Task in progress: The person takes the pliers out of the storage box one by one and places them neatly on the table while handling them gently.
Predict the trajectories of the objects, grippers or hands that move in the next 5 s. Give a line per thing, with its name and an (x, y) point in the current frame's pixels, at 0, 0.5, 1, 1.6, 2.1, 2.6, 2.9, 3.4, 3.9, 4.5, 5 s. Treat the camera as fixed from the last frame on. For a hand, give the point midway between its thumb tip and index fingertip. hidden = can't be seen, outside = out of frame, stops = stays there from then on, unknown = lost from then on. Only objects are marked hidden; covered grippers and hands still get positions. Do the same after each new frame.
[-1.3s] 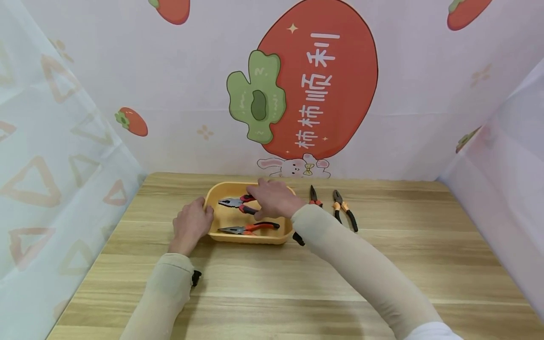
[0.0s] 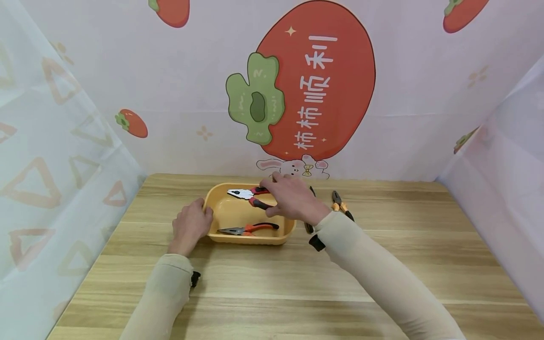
red and black combination pliers: (254, 196) (264, 194) (274, 193) (287, 191) (300, 189) (309, 188) (316, 187) (328, 188) (338, 189) (351, 191) (358, 193)
right hand: (258, 202) (267, 200) (278, 198) (290, 197) (303, 195) (312, 195) (322, 194) (333, 195) (343, 197) (355, 200) (361, 203)

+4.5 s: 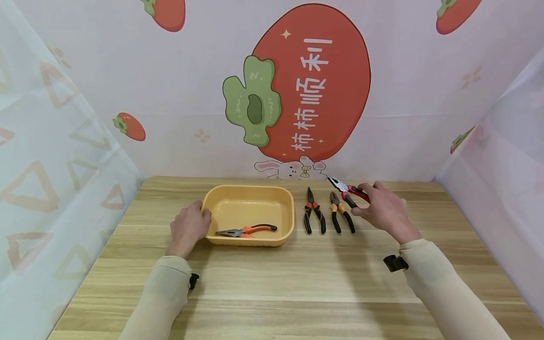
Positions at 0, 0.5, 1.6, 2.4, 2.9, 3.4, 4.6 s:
red and black combination pliers: (348, 192) (355, 194) (362, 199) (362, 202) (364, 204) stops
right hand: (352, 201) (358, 203) (363, 212) (364, 216) (364, 217) stops

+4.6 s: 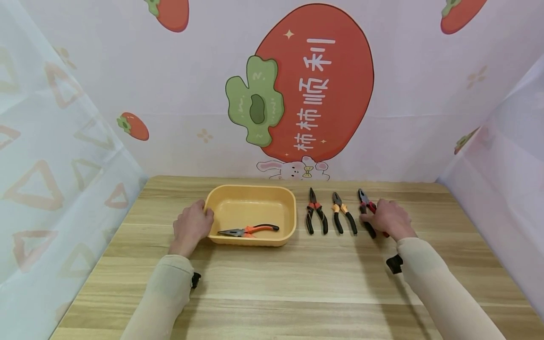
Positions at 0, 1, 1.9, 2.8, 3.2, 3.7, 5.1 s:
right hand: (366, 221) (347, 209) (318, 202) (285, 200) (274, 199) (263, 201) (247, 225)

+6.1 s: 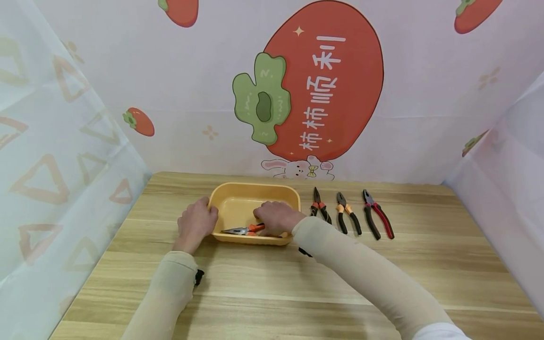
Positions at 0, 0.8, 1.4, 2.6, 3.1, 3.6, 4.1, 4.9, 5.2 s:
orange and black needle-nose pliers: (252, 230) (255, 224) (256, 224) (262, 209) (267, 206) (273, 202) (288, 197) (318, 191) (329, 190)
right hand: (253, 231) (256, 229) (257, 229) (263, 216) (266, 215) (274, 211) (289, 205) (318, 199) (328, 200)

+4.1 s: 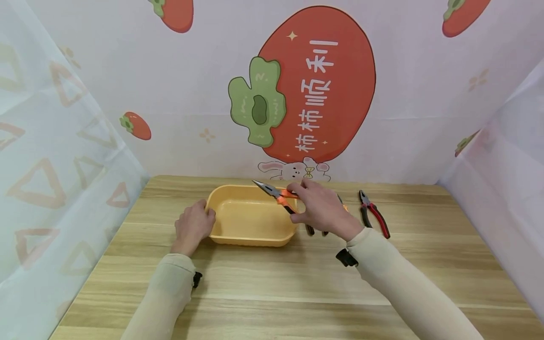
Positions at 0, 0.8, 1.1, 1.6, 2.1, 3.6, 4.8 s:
orange and black needle-nose pliers: (284, 197) (314, 191) (324, 191) (338, 192) (354, 194) (387, 198) (401, 211)
right hand: (285, 206) (314, 200) (324, 200) (339, 201) (355, 203) (387, 208) (403, 219)

